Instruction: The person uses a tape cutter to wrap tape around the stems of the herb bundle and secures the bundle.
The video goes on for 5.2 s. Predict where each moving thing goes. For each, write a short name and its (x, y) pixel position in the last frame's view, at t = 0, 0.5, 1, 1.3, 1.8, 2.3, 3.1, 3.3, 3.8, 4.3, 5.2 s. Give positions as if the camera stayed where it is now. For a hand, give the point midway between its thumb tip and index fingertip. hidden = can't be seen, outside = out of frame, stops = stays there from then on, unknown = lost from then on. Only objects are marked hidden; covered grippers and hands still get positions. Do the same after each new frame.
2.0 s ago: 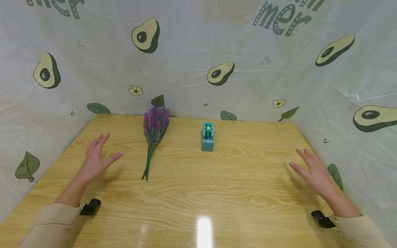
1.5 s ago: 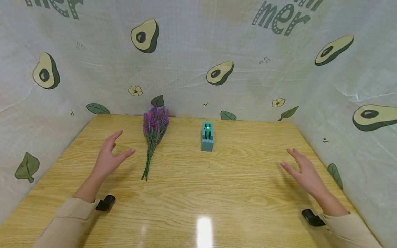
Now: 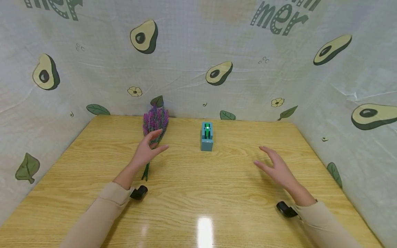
left hand: (164, 138) (174, 138) (182, 140) (187, 140) (192, 138) (199, 136) (205, 138) stops
right hand: (261, 156) (252, 154) (244, 154) (240, 153) (233, 151) (226, 149) (216, 146) (214, 143) (210, 140) (209, 140) (209, 135)

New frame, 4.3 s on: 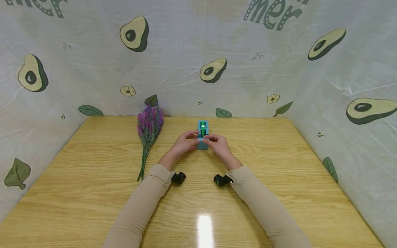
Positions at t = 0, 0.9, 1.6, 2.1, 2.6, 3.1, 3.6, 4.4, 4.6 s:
right hand: (204, 139) (204, 134) (205, 137) (204, 144) (205, 154) (206, 162) (208, 168) (208, 176) (208, 178)

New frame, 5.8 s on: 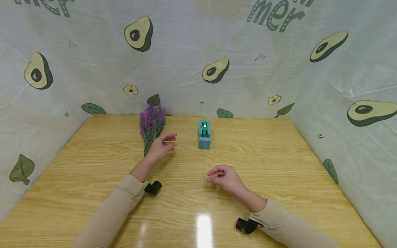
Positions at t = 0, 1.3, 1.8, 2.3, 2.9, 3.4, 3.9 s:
purple lavender bundle: (151, 132) (151, 132) (150, 133) (150, 135) (155, 138) (166, 147) (166, 157)
left hand: (176, 139) (142, 154) (143, 159) (138, 158) (136, 164) (139, 173) (131, 180)
right hand: (208, 180) (207, 180) (207, 180) (207, 180) (208, 178) (211, 171) (215, 161)

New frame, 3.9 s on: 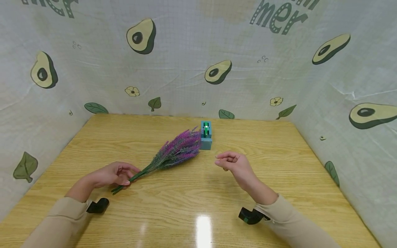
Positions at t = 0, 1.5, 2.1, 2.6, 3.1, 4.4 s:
purple lavender bundle: (168, 157) (207, 168) (231, 167) (251, 166) (251, 163) (249, 167)
left hand: (133, 179) (174, 177) (198, 171) (210, 169) (209, 162) (200, 163)
right hand: (217, 162) (220, 153) (219, 156) (217, 157) (217, 160) (211, 168)

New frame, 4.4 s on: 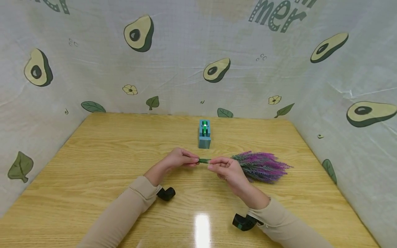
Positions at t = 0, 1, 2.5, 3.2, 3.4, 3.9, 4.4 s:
purple lavender bundle: (247, 165) (255, 164) (257, 165) (256, 166) (257, 165) (257, 165) (258, 162)
left hand: (198, 161) (204, 164) stops
right hand: (210, 166) (207, 175) (210, 165) (208, 167) (208, 167) (209, 167) (214, 167)

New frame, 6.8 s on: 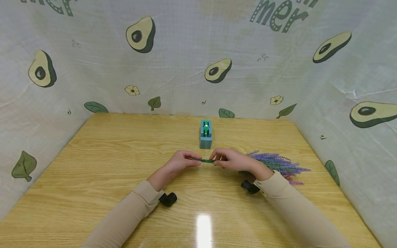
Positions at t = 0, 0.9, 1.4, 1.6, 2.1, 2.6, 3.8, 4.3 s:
purple lavender bundle: (258, 163) (256, 161) (255, 159) (255, 159) (255, 158) (255, 155) (255, 156) (253, 153)
left hand: (202, 162) (202, 161) (202, 159) (202, 158) (203, 158) (203, 155) (203, 150) (202, 151)
right hand: (213, 163) (213, 161) (214, 162) (213, 161) (214, 160) (215, 159) (215, 155) (214, 153)

